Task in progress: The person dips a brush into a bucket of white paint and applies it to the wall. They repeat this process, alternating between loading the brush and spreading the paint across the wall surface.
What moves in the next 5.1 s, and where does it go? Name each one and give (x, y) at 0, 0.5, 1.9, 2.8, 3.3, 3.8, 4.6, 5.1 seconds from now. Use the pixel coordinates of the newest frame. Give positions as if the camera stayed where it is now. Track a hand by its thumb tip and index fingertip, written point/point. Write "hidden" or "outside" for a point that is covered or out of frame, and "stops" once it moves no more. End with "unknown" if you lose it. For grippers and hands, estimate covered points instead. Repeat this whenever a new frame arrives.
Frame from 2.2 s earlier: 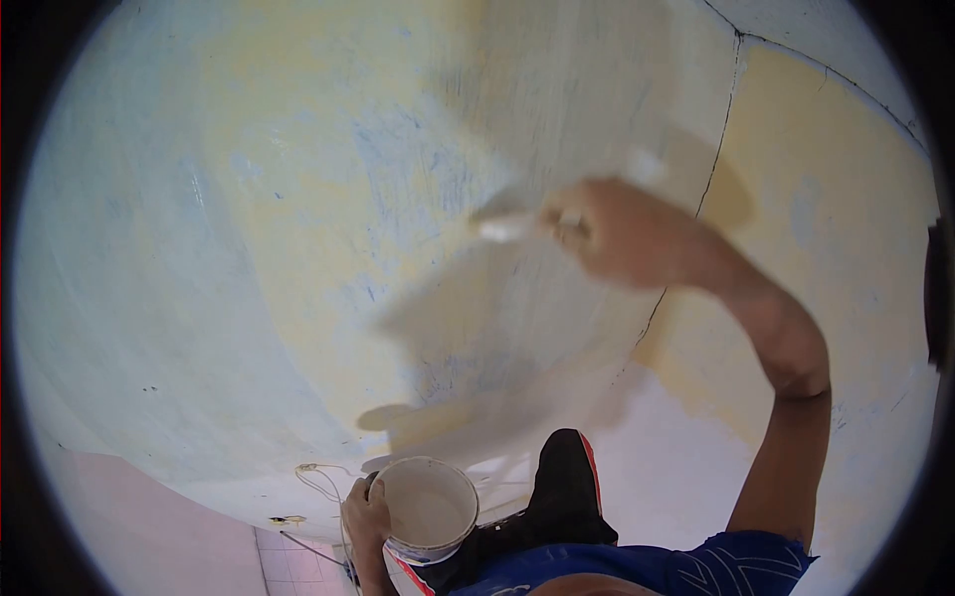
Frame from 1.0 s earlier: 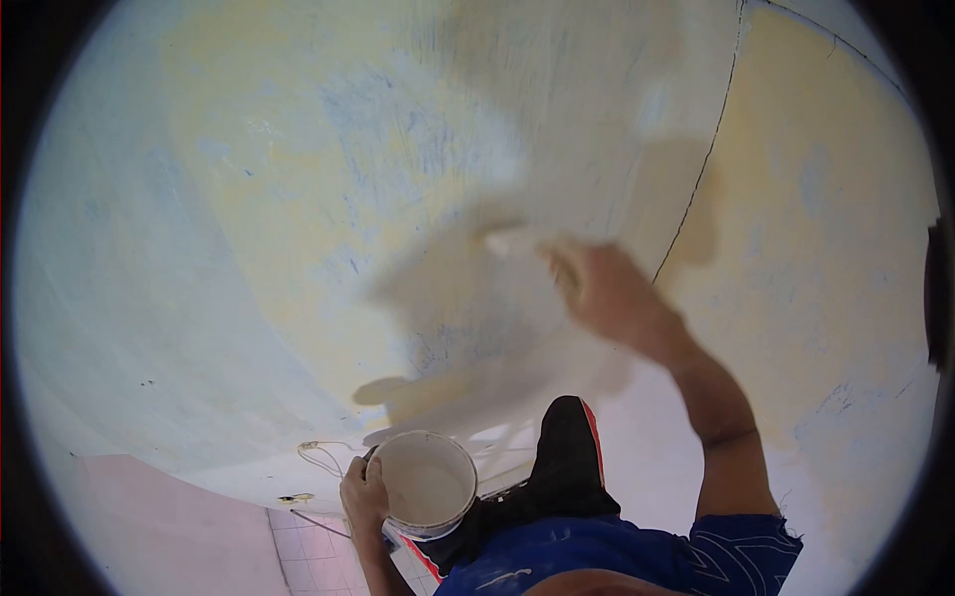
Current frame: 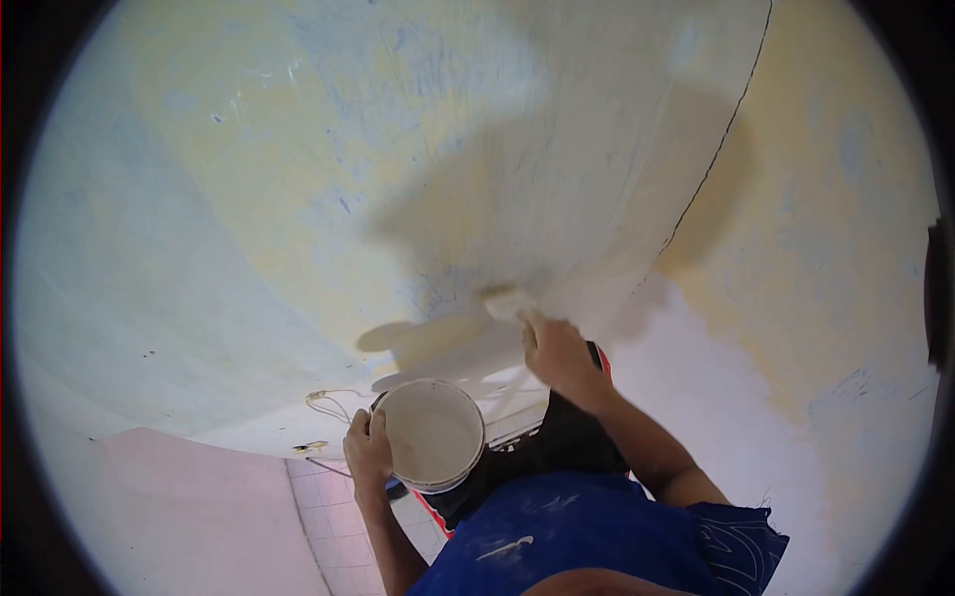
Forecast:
wide paintbrush: (512, 305) (529, 146) (438, 443) (439, 443) (456, 406) (473, 401) (470, 406) (469, 415)
right hand: (525, 326)/(527, 310) (552, 228)/(550, 177) (463, 437)/(461, 439) (461, 437)/(459, 437) (491, 400)/(489, 402) (512, 400)/(501, 413) (506, 417)/(503, 426) (504, 422)/(503, 429)

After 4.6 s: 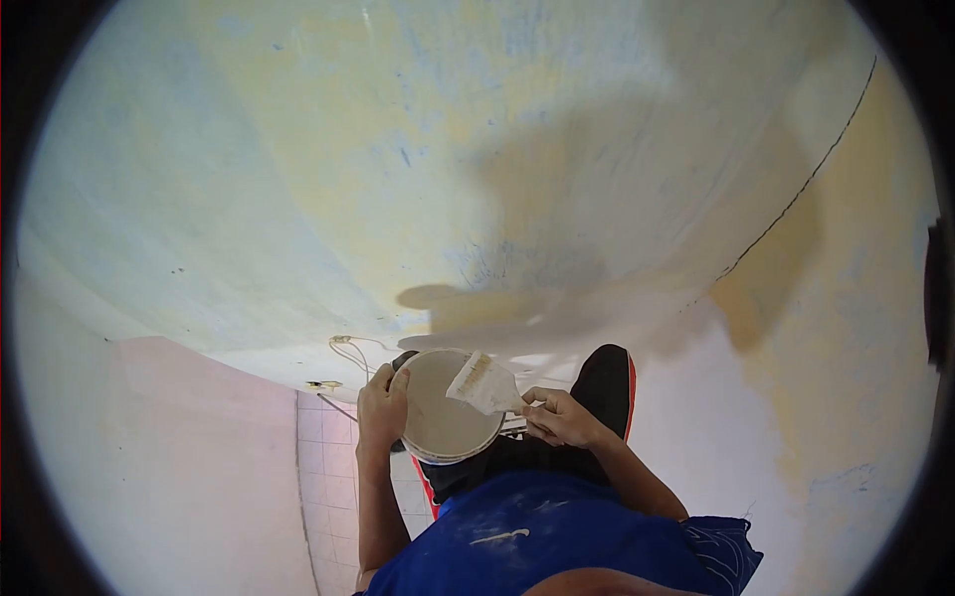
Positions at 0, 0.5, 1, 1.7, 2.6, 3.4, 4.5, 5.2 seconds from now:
wide paintbrush: (491, 389) (488, 397) (488, 397) (487, 397) (506, 359) hidden hidden hidden
right hand: (524, 409)/(518, 417) (521, 413)/(517, 420) (520, 415)/(515, 422) (518, 414)/(513, 421) (536, 391)/(527, 384) unknown

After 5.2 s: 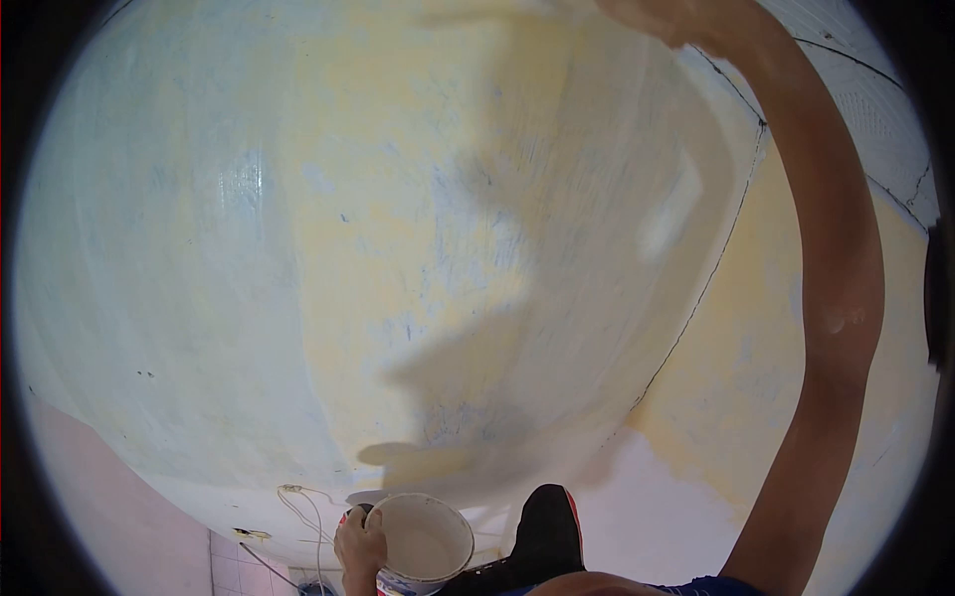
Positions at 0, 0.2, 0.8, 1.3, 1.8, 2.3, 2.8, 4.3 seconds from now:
wide paintbrush: (582, 6) (614, 3) (559, 99) (535, 201) (544, 211) (552, 221) (493, 338) (433, 542)
right hand: outside outside/(639, 2) (611, 70)/(598, 67) (572, 237)/(580, 238) (628, 41)/(631, 47) (612, 254)/(599, 229) (504, 401)/(507, 350) (461, 537)/(447, 534)

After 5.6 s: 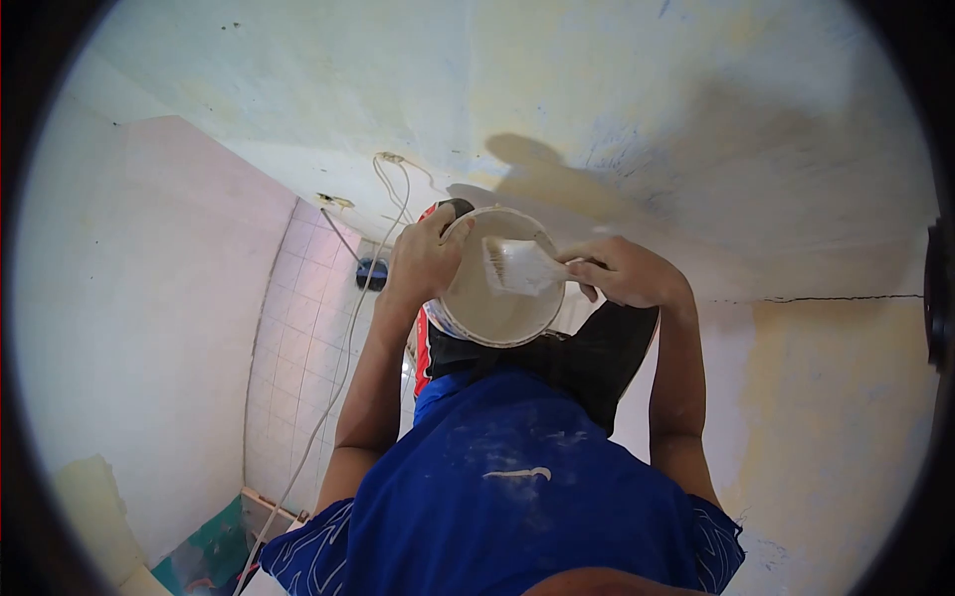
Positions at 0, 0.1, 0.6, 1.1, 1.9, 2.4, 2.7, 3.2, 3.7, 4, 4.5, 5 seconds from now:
wide paintbrush: (527, 268) (544, 267) (569, 292) (614, 263) (758, 187) hidden hidden hidden hidden hidden hidden hidden
right hand: (571, 272)/(558, 261) (595, 279)/(578, 275) (594, 323)/(567, 326) (636, 303)/(603, 297) (782, 291)/(772, 254) unknown

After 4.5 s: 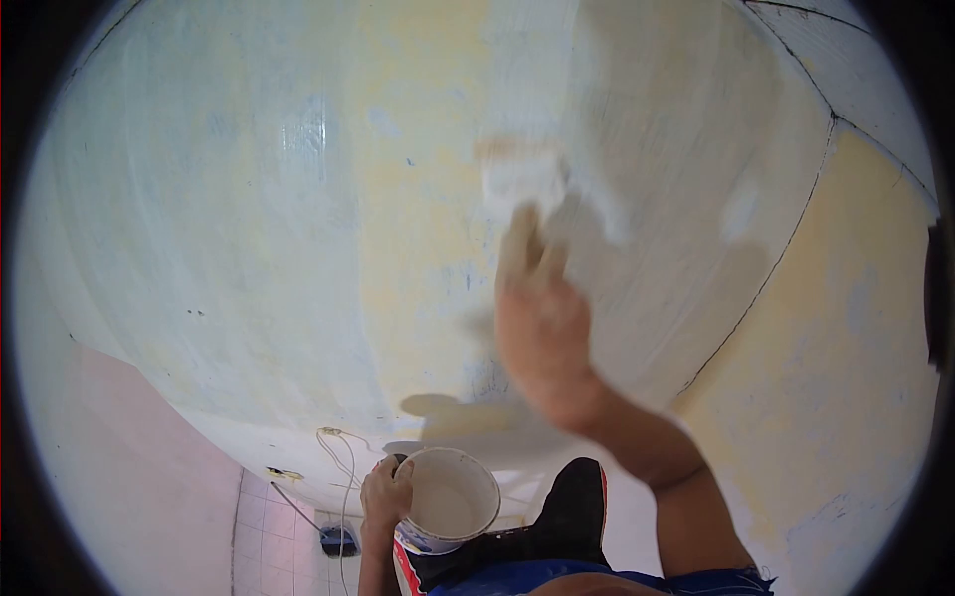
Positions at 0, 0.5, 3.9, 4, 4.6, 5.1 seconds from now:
wide paintbrush: (524, 182) (587, 115) hidden outside (556, 79) (603, 152)
right hand: (525, 271)/(532, 223) (628, 195)/(623, 160) unknown

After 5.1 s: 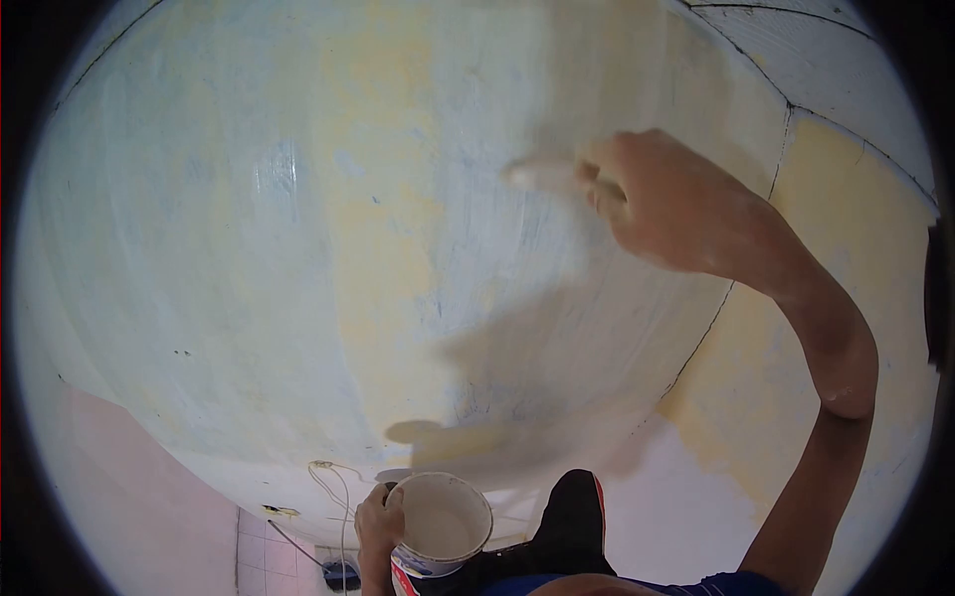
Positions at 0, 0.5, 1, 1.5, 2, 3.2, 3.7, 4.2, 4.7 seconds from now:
wide paintbrush: (549, 176) (549, 236) (548, 287) (519, 351) (493, 402) (536, 404) (570, 314) (516, 451) (522, 403)
right hand: (602, 190)/(612, 188) (676, 12)/(665, 4) (593, 307)/(583, 283) outside/(597, 0) (528, 391)/(527, 383) (552, 427)/(551, 417) (568, 371)/(576, 336) (523, 467)/(524, 458) (519, 443)/(525, 418)

